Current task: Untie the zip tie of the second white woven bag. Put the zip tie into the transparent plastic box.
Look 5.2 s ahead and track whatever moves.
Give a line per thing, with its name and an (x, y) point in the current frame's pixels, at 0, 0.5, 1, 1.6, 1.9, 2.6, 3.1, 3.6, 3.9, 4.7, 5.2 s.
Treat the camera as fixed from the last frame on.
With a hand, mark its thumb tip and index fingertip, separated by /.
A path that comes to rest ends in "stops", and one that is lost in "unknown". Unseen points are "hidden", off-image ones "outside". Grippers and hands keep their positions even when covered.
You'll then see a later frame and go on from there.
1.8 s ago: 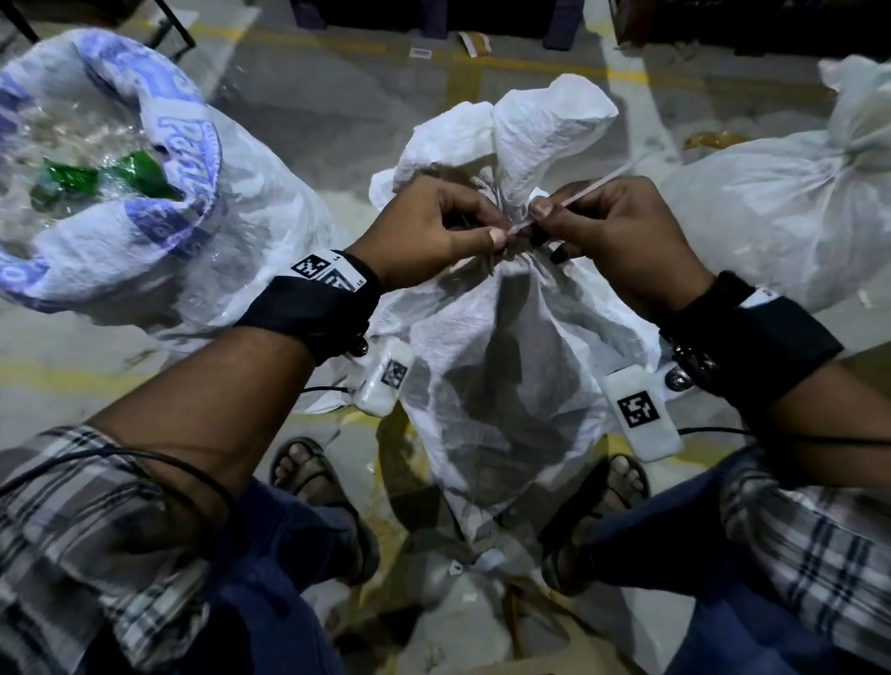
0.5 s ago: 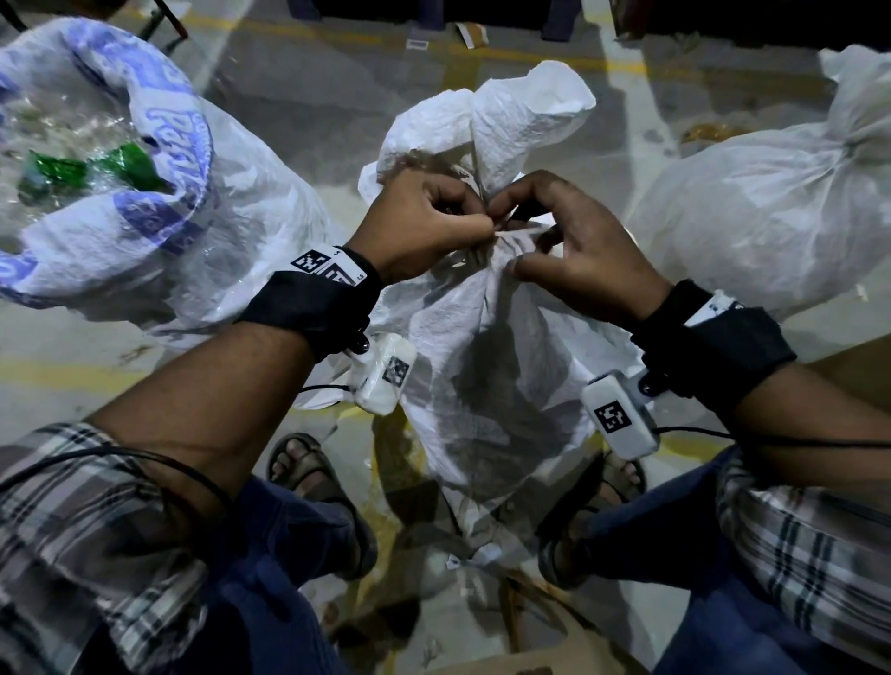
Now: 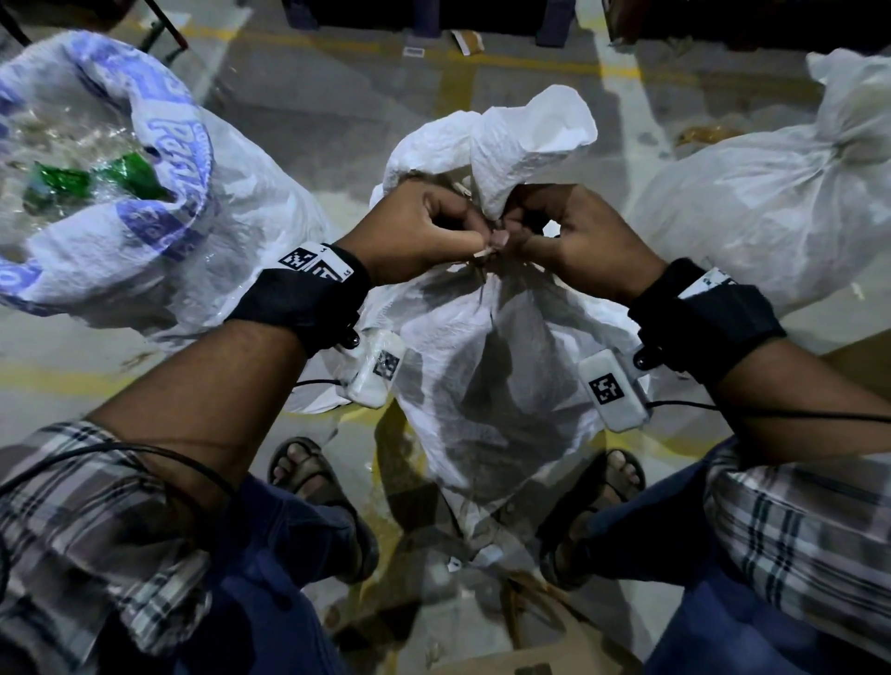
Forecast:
white zip tie: (494, 248) (495, 249) (490, 261) (488, 258) (499, 255) (528, 206) (595, 155) (611, 161) (709, 151) outside outside
white woven bag of green plastic pieces: (490, 341) (495, 337) (489, 344) (490, 344) (494, 342) (510, 338) (511, 323) (753, 220) stops
left hand: (483, 246)/(491, 249) (475, 249)/(487, 247) (474, 263)/(488, 263) (469, 259)/(483, 263) (477, 258)/(481, 263) (532, 180)/(542, 162) (505, 219)/(506, 218) (598, 176)/(589, 179) (704, 179)/(686, 192) outside outside
right hand: (499, 242)/(518, 247) (502, 248)/(507, 247) (499, 253)/(497, 248) (498, 257)/(493, 248) (514, 246)/(512, 238) (504, 238)/(503, 217) (661, 101)/(651, 121) (624, 152)/(609, 163) (739, 117)/(728, 144) outside outside

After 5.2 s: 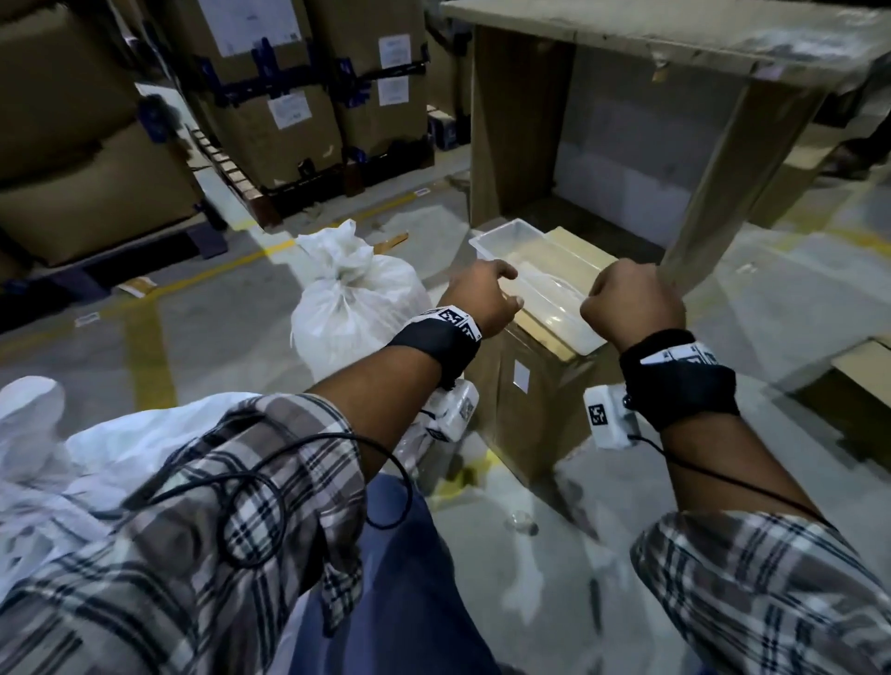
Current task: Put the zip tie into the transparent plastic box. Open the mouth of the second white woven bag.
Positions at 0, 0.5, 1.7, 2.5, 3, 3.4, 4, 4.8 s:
white woven bag of green plastic pieces: (91, 466) (91, 466) (91, 466) (9, 657) (12, 655) outside outside outside
left hand: (520, 297)/(512, 273) (517, 325)/(522, 275) (186, 350)/(195, 332) outside outside outside outside outside
right hand: (601, 306)/(597, 302) (560, 296)/(549, 296) (236, 339)/(230, 346) outside (17, 495)/(8, 484) (5, 495)/outside outside (11, 505)/(18, 517)

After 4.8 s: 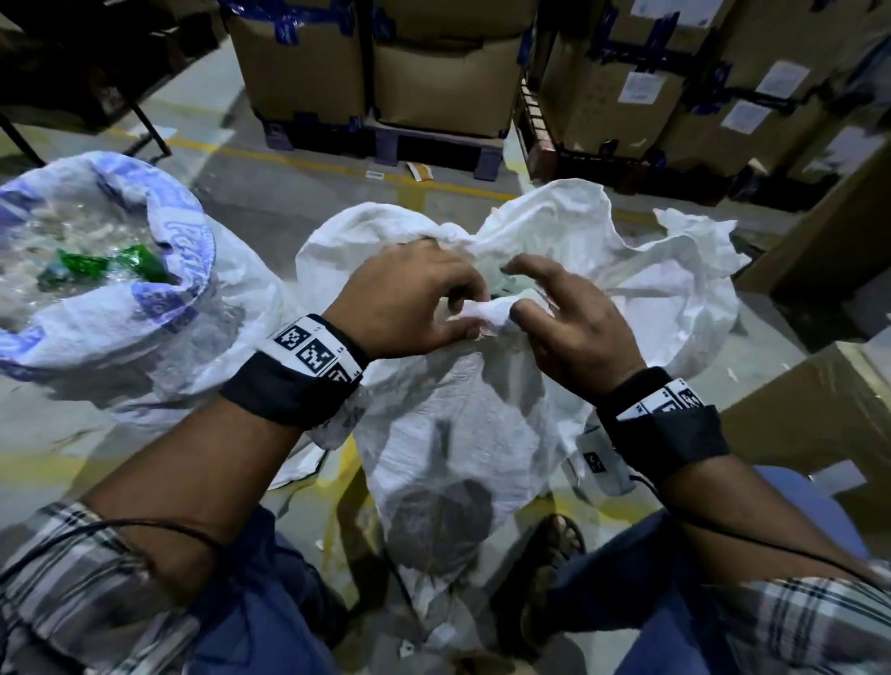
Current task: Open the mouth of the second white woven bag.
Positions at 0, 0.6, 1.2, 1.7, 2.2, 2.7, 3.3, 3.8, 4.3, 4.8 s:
white woven bag of green plastic pieces: (466, 383) (459, 386) (460, 392) (460, 380) (460, 358) (441, 355) (462, 375) (464, 370) (443, 354) (456, 355)
left hand: (481, 327)/(480, 298) (450, 308)/(456, 290) (481, 326)/(478, 306) (440, 286)/(450, 287) (415, 239)/(414, 247) (370, 240)/(370, 236) (410, 289)/(424, 270) (416, 283)/(409, 276) (364, 257)/(365, 248) (387, 276)/(385, 269)
right hand: (531, 300)/(524, 312) (527, 329)/(519, 305) (516, 341)/(511, 324) (567, 334)/(591, 363) (522, 342)/(531, 316) (559, 310)/(548, 312) (604, 308)/(607, 257) (595, 319)/(582, 288) (538, 346)/(557, 292) (618, 295)/(639, 268)

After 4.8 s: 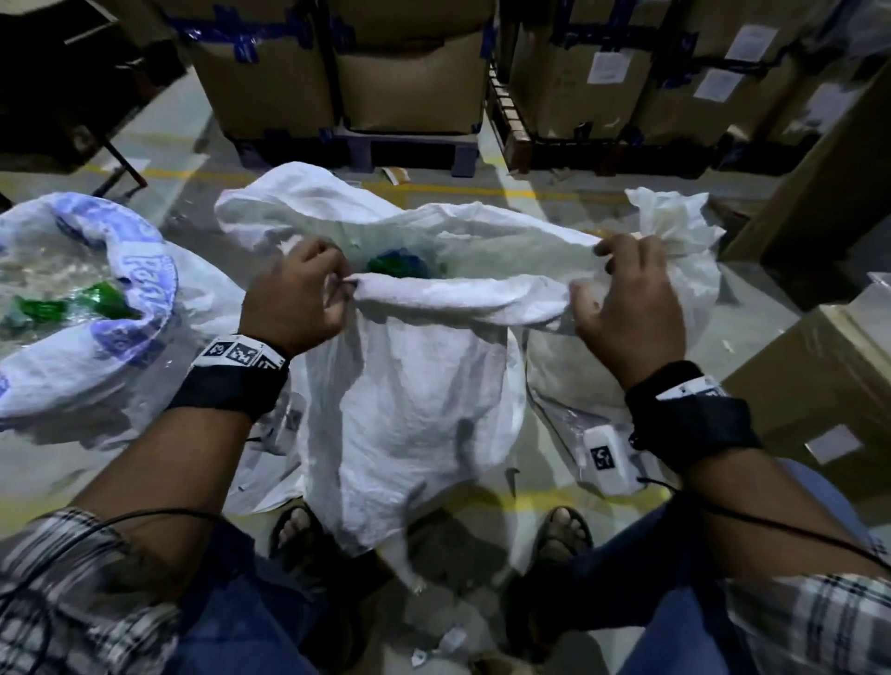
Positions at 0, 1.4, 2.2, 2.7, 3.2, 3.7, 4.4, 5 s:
white woven bag of green plastic pieces: (425, 362) (432, 398) (437, 409) (439, 422) (442, 423) (444, 433) (451, 456) (441, 456)
left hand: (348, 289)/(345, 282) (458, 284)/(452, 264) (477, 334)/(467, 301) (430, 295)/(423, 284) (443, 308)/(419, 332) (466, 323)/(449, 324) (457, 336)/(429, 349) (444, 338)/(416, 357)
right hand: (580, 285)/(598, 255) (514, 295)/(512, 299) (502, 335)/(487, 343) (475, 341)/(497, 354) (493, 328)/(488, 345) (491, 349)/(488, 362) (483, 352)/(505, 376) (475, 345)/(488, 353)

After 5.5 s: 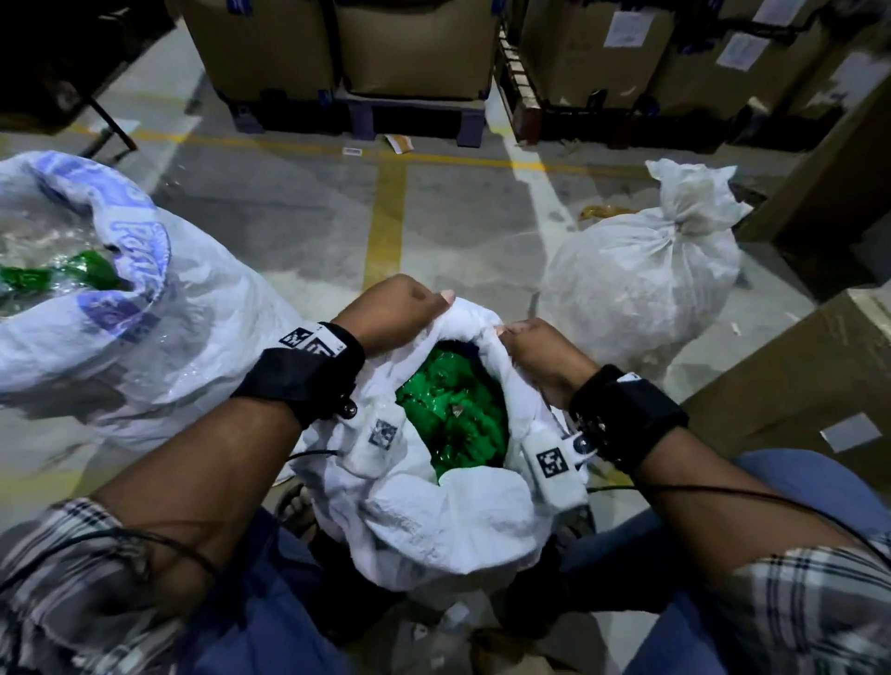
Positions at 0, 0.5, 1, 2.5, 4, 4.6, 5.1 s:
white woven bag of green plastic pieces: (445, 445) (422, 408) (426, 386) (434, 359) stops
left hand: (451, 291)/(417, 319) (401, 263)/(392, 264) (490, 382)/(472, 319) (463, 295)/(476, 246) (384, 304)/(364, 278) (357, 260)/(379, 258) (370, 297)/(344, 274)
right hand: (491, 335)/(489, 350) (508, 350)/(529, 389) (536, 306)/(513, 293) (554, 283)/(526, 283) (534, 325)/(535, 346) (546, 296)/(517, 312) (528, 347)/(521, 343)

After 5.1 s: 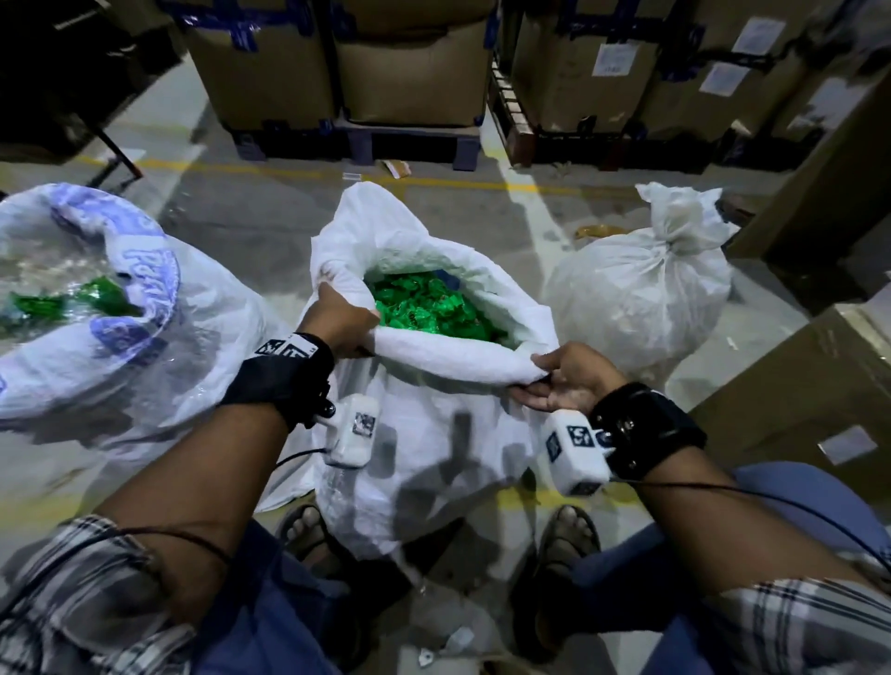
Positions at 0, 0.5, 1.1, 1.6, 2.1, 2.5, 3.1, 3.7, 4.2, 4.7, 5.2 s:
white woven bag of green plastic pieces: (432, 383) (429, 378) (428, 378) (430, 380) (456, 393) (449, 395) (461, 414) (487, 423) (484, 422) (484, 418) (485, 429)
left hand: (373, 319)/(348, 297) (363, 335)/(362, 323) (385, 278)/(376, 312) (359, 297)/(369, 289) (368, 339)/(369, 338) (388, 292)/(365, 270) (366, 321)/(385, 308) (426, 300)/(407, 283) (418, 293)/(403, 267) (402, 275)/(376, 239) (449, 347)/(422, 305)
right hand: (529, 365)/(522, 362) (539, 352)/(530, 344) (546, 345)/(543, 337) (559, 352)/(551, 370) (562, 367)/(555, 372) (459, 427)/(455, 406) (446, 312)/(430, 257) (477, 275)/(480, 259) (456, 260)/(471, 251) (460, 262)/(464, 237) (462, 289)/(484, 311)

